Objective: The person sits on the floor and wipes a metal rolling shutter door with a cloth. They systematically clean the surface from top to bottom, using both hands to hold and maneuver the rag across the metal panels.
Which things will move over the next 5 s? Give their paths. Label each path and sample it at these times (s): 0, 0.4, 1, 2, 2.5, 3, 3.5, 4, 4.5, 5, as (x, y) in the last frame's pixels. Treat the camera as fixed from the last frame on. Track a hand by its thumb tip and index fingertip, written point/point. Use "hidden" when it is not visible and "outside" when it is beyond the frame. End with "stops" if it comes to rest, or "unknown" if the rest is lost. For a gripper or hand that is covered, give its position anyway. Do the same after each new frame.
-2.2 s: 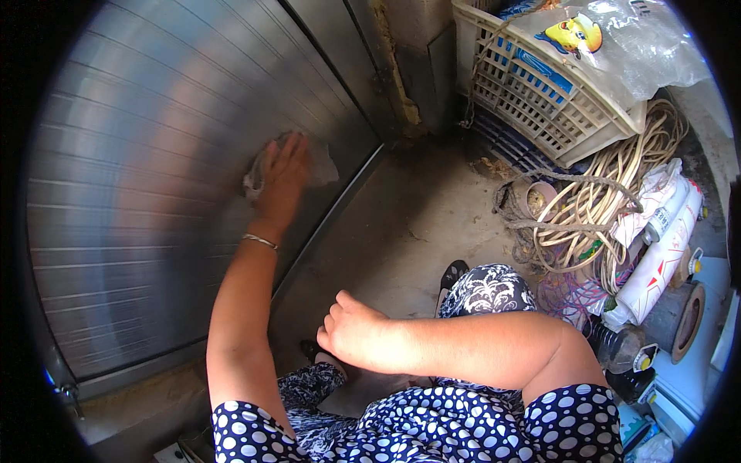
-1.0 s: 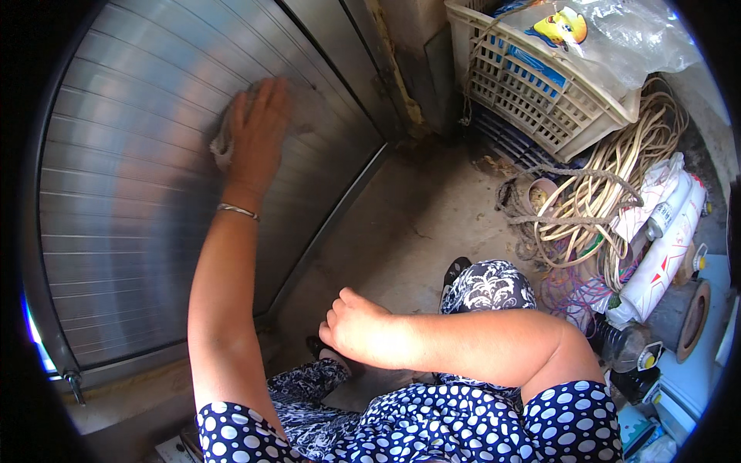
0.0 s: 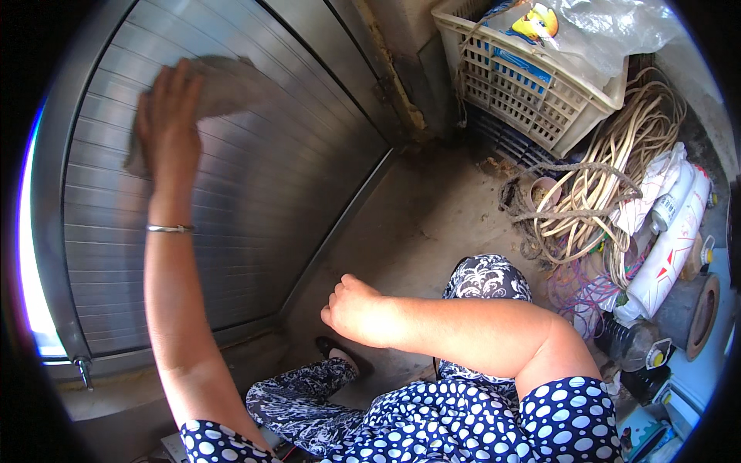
grey cleaning cloth: (200, 95) (214, 56) (336, 141) (250, 291) (100, 228) (250, 248) (299, 260) (201, 242) (172, 216) (277, 233)
left hand: (179, 119)/(195, 74) (198, 80)/(208, 35) (333, 149)/(346, 127) (255, 296)/(259, 276) (114, 257)/(90, 233) (249, 261)/(254, 237) (299, 264)/(304, 244) (199, 258)/(198, 226) (170, 244)/(160, 207) (277, 243)/(285, 219)
right hand: (353, 322)/(342, 312) (356, 324)/(343, 311) (374, 324)/(356, 305) (366, 326)/(348, 317) (362, 323)/(343, 311) (366, 333)/(347, 321) (372, 342)/(348, 327) (365, 331)/(348, 318) (362, 325)/(348, 313) (365, 344)/(346, 329)

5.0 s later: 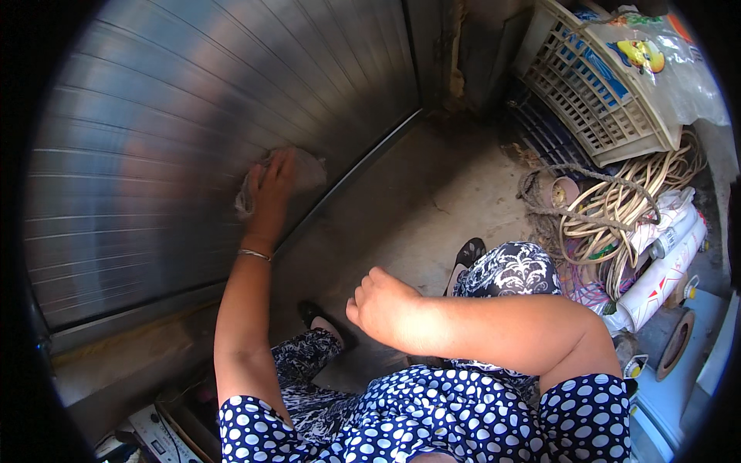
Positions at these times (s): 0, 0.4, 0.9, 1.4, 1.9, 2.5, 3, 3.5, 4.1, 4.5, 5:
grey cleaning cloth: (281, 176) (307, 195) (243, 161) (136, 67) (303, 153) (311, 167) (112, 33) (270, 110) (322, 170) (268, 111) (238, 26)
left hand: (279, 188)/(294, 161) (300, 200)/(318, 175) (236, 177)/(247, 136) (125, 109)/(123, 53) (299, 164)/(314, 135) (310, 174)/(322, 148) unknown
right hand: (380, 320)/(358, 300) (384, 335)/(362, 314) (382, 315)/(361, 296) (383, 307)/(359, 286) (380, 319)/(364, 298) (379, 323)/(365, 307) (382, 307)/(358, 283) (381, 312)/(359, 288) (379, 325)/(364, 308) (381, 310)/(365, 292) (384, 301)/(365, 282)

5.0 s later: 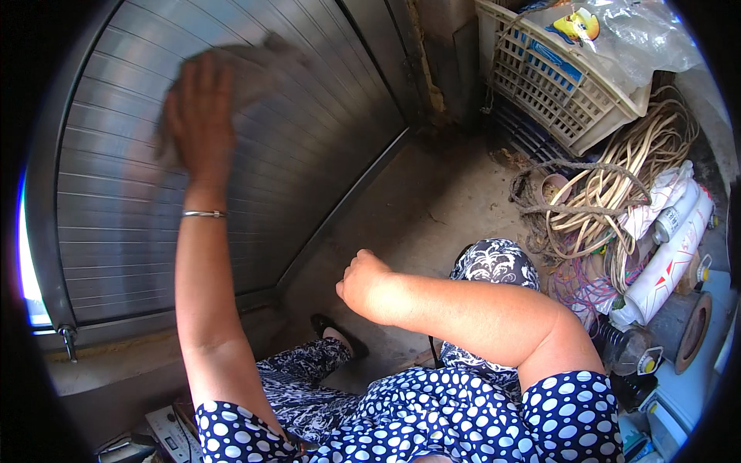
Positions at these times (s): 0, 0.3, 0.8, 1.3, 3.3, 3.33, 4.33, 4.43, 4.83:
grey cleaning cloth: (228, 81) (303, 136) (334, 176) (262, 137) (237, 99) (228, 85) (326, 143) (333, 155) (352, 181)
left hand: (214, 109)/(227, 61) (297, 149)/(317, 121) (334, 178)/(346, 156) (264, 145)/(277, 117) (240, 113)/(258, 82) (220, 104)/(241, 71) (323, 152)/(336, 127) (333, 160)/(346, 137) (349, 182)/(358, 168)
right hand: (374, 303)/(357, 287) (375, 309)/(358, 291) (370, 327)/(356, 309) (371, 304)/(357, 289) (372, 304)/(356, 287) (372, 302)/(356, 286) (381, 311)/(364, 290) (383, 310)/(368, 290) (382, 317)/(367, 296)

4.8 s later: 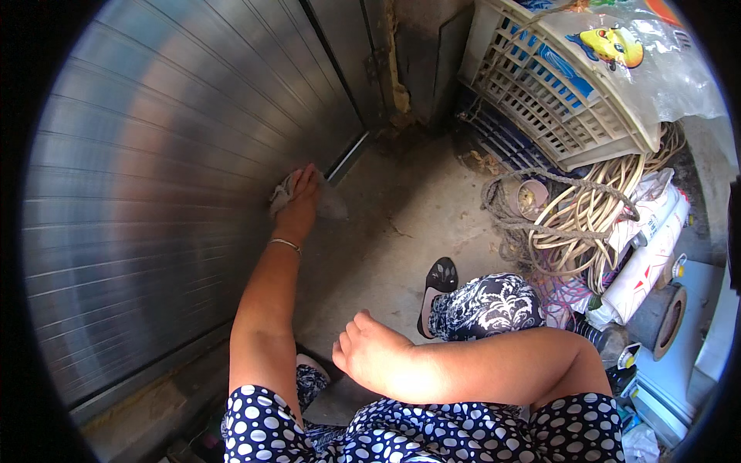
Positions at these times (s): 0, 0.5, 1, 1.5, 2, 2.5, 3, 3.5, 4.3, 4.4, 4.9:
grey cleaning cloth: (308, 197) (179, 121) hidden (274, 115) (306, 181) (256, 131) hidden (274, 89) (307, 145) (288, 130) hidden
left hand: (305, 199)/(313, 181) (186, 132)/(210, 86) unknown
right hand: (366, 362)/(346, 341) (356, 334)/(338, 319) (356, 326)/(335, 309) (358, 346)/(336, 327) (354, 366)/(337, 347) (351, 350)/(335, 333) (353, 331)/(335, 315) (361, 345)/(341, 327) (365, 364)/(345, 342) (363, 362)/(343, 342) (360, 348)/(337, 328)

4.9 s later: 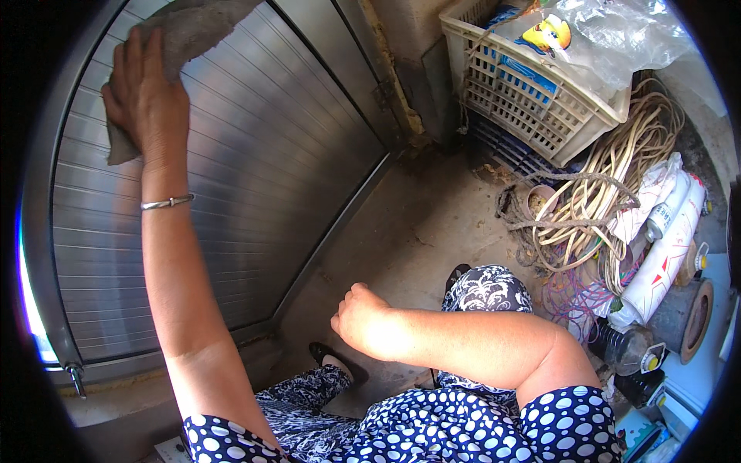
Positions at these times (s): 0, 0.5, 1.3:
grey cleaning cloth: (169, 49) (310, 126) (363, 185)
left hand: (169, 71)/(172, 25) (310, 129)/(325, 104) (340, 204)/(337, 184)
right hand: (369, 335)/(350, 317) (369, 342)/(352, 323) (337, 328)/(321, 310)

